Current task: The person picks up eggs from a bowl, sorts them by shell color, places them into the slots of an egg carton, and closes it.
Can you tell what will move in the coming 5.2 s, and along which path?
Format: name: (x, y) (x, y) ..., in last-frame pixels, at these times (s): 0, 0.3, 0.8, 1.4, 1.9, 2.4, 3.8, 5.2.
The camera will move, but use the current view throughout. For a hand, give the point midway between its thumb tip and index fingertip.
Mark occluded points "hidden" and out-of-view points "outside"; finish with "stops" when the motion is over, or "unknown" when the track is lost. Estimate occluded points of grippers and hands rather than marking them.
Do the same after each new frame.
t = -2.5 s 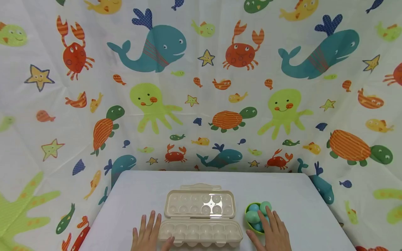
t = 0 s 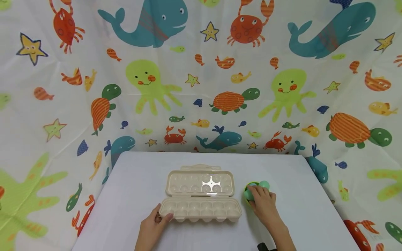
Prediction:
green egg: (249, 195) (249, 194) (249, 195) (235, 185) (210, 187) (183, 196) (173, 201) (174, 200)
left hand: (160, 211) (161, 212) (162, 215) (164, 222) (167, 218) (167, 218) (166, 217) (165, 216)
right hand: (246, 196) (245, 197) (245, 196) (230, 186) (204, 188) (178, 197) (169, 202) (229, 185)

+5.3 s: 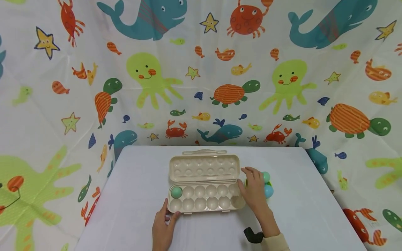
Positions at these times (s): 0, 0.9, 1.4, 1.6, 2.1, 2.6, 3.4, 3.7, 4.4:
green egg: (265, 177) (263, 179) (263, 178) (262, 177) (260, 174) (241, 169) (203, 178) (195, 183) (188, 191)
right hand: (237, 175) (258, 179) (258, 178) (258, 177) (257, 172) (237, 165) (197, 178) (190, 184) (183, 192)

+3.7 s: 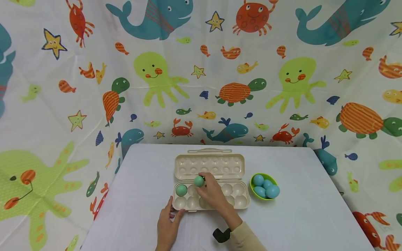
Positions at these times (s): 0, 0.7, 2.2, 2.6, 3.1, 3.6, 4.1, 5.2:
green egg: (199, 181) (192, 189) stops
blue egg: (272, 191) (272, 191) (272, 191) (272, 191) (272, 191) (272, 191) (271, 191) (264, 186)
right hand: (194, 182) (188, 190) (204, 184) (222, 182) (248, 186) (265, 193) (267, 194) (257, 185)

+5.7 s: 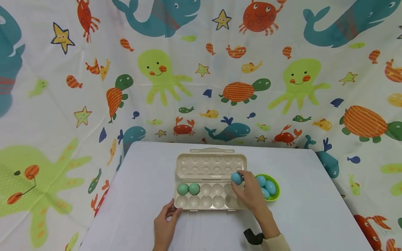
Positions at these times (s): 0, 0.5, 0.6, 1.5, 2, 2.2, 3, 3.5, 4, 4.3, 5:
blue egg: (237, 178) (208, 184) (204, 185) (182, 200) stops
right hand: (232, 179) (204, 185) (199, 187) (178, 201) (178, 201) (178, 201) (189, 196) (216, 184) (248, 182) (259, 183) (258, 180)

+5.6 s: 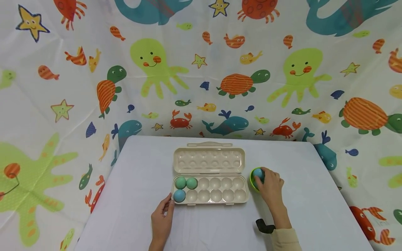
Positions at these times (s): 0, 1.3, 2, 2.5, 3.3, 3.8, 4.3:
blue egg: (259, 174) (193, 190) (191, 194) stops
right hand: (256, 173) (190, 192) (187, 196) (186, 196) (196, 190) (222, 179) (251, 174)

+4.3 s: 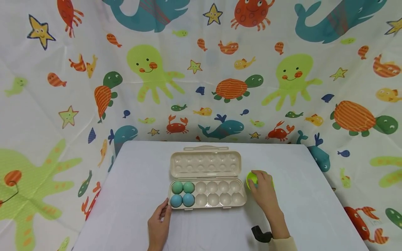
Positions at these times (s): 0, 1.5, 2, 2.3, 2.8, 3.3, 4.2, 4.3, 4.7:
blue egg: hidden (260, 181) (261, 178) (259, 174) (244, 175) (218, 186) (200, 198) stops
right hand: (248, 177) (259, 183) (260, 178) (258, 174) (241, 176) (215, 188) (196, 200) stops

